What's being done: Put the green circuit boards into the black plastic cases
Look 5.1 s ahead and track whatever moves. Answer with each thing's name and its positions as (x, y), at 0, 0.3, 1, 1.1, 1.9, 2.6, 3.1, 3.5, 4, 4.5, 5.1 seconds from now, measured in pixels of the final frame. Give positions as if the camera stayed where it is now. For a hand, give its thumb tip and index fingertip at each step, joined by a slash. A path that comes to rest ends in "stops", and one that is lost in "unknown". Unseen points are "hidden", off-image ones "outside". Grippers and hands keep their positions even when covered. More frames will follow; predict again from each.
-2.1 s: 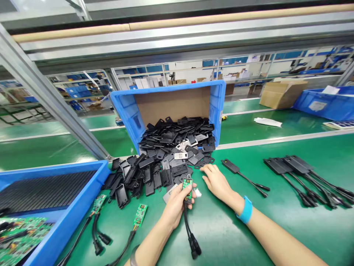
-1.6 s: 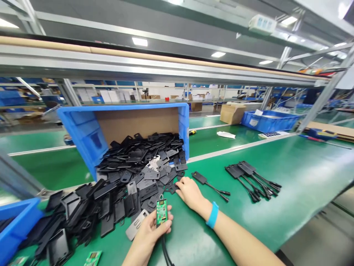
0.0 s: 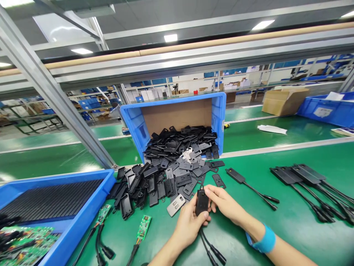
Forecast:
green circuit board in black case with cables: (202, 204) (203, 206) (230, 177) (231, 176) (236, 177) stops
flat black plastic case lid: (202, 202) (203, 204) (229, 176) (230, 175) (236, 176) stops
green circuit board with black cables: (144, 227) (144, 227) (144, 227) (144, 227) (204, 183) (204, 181) (199, 187) (194, 192) (191, 194) (191, 198) (190, 199)
left hand: (212, 211)/(209, 198) (213, 212)/(210, 201) (203, 205)/(194, 182) (188, 200)/(184, 180) (177, 195)/(189, 186) (156, 184)/(150, 185) (198, 198)/(190, 179) (194, 196)/(191, 181) (196, 197)/(192, 184) (192, 192)/(191, 189) (192, 194)/(190, 191)
right hand: (204, 190)/(202, 196) (203, 191)/(203, 199) (231, 181)/(236, 169) (234, 179)/(237, 170) (206, 195)/(200, 195) (209, 186)/(212, 187) (207, 188)/(204, 185) (204, 196)/(199, 193) (202, 201)/(195, 195) (198, 207)/(206, 217) (197, 203)/(202, 215)

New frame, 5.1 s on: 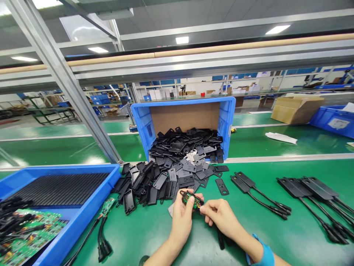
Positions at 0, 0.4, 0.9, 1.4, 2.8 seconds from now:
green circuit board with black cables: (192, 201) (195, 204) (199, 209) (197, 207) (204, 208)
black plastic case shell: (191, 199) (195, 204) (199, 209) (198, 207) (203, 207)
flat black plastic case lid: (222, 186) (222, 186) (222, 186) (222, 186) (204, 205)
left hand: (195, 196)/(192, 193) (202, 201)/(201, 193) (204, 213)/(208, 209) (201, 209)/(205, 205) (214, 227)/(211, 208)
right hand: (199, 206)/(203, 218) (203, 203)/(203, 210) (204, 206)/(201, 208) (205, 205)/(205, 209) (208, 194)/(210, 195)

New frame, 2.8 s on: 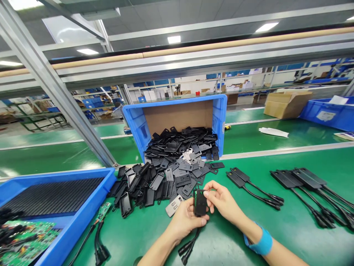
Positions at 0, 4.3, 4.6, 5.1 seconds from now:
green circuit board with black cables: (200, 205) (280, 182) stops
black plastic case shell: (199, 205) (280, 182) stops
flat black plastic case lid: (201, 202) (280, 181) stops

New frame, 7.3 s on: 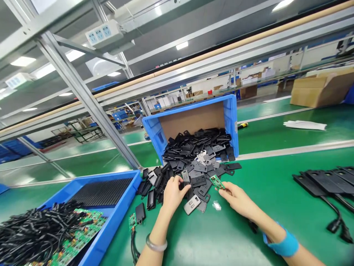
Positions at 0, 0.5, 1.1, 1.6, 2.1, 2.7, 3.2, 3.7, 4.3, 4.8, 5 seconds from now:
green circuit board with black cables: (217, 183) (211, 189) (209, 186) (207, 190) (206, 192) (206, 190) (210, 191) (214, 191) (212, 198) (208, 196) (207, 198)
black plastic case shell: hidden hidden (205, 192) (204, 191) (203, 192) (204, 192) (209, 191) (214, 189) (212, 196) (206, 195) (205, 197)
left hand: (185, 186)/(182, 183) (176, 182)/(176, 184) (208, 188)/(209, 189) (212, 195)/(204, 184) stops
right hand: (219, 191)/(224, 196) (217, 195)/(215, 189) (218, 194)/(211, 186) (218, 198)/(209, 189) stops

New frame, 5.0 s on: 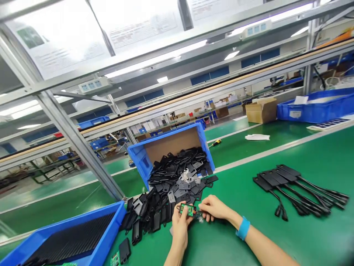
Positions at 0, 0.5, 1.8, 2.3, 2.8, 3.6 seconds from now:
green circuit board with black cables: (189, 211) (187, 208) (193, 212) (191, 203) (194, 210) (193, 212)
left hand: (187, 203)/(185, 201) (186, 202)/(186, 202) (198, 209)/(196, 206) unknown
right hand: (198, 206)/(202, 213) (193, 211)/(198, 216) (194, 208)/(194, 207) (193, 207)/(195, 205) (195, 208)/(195, 208) (194, 208)/(194, 211)

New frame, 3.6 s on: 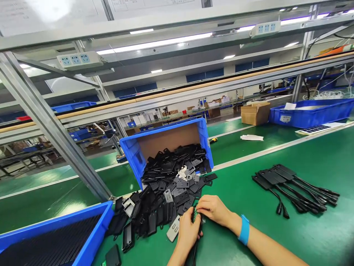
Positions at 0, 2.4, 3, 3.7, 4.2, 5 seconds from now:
green circuit board with black cables: (195, 215) (179, 210) (180, 214) stops
black plastic case shell: (194, 216) (180, 213) stops
small clear plastic piece: hidden hidden (211, 179) (210, 192) stops
left hand: (200, 214)/(199, 217) (183, 209)/(182, 205) (183, 208)/(184, 206) stops
right hand: (196, 210)/(195, 214) (200, 220)/(198, 218) (213, 189)/(209, 188) (203, 218)/(201, 219) (210, 191)/(210, 195) (204, 218)/(201, 222)

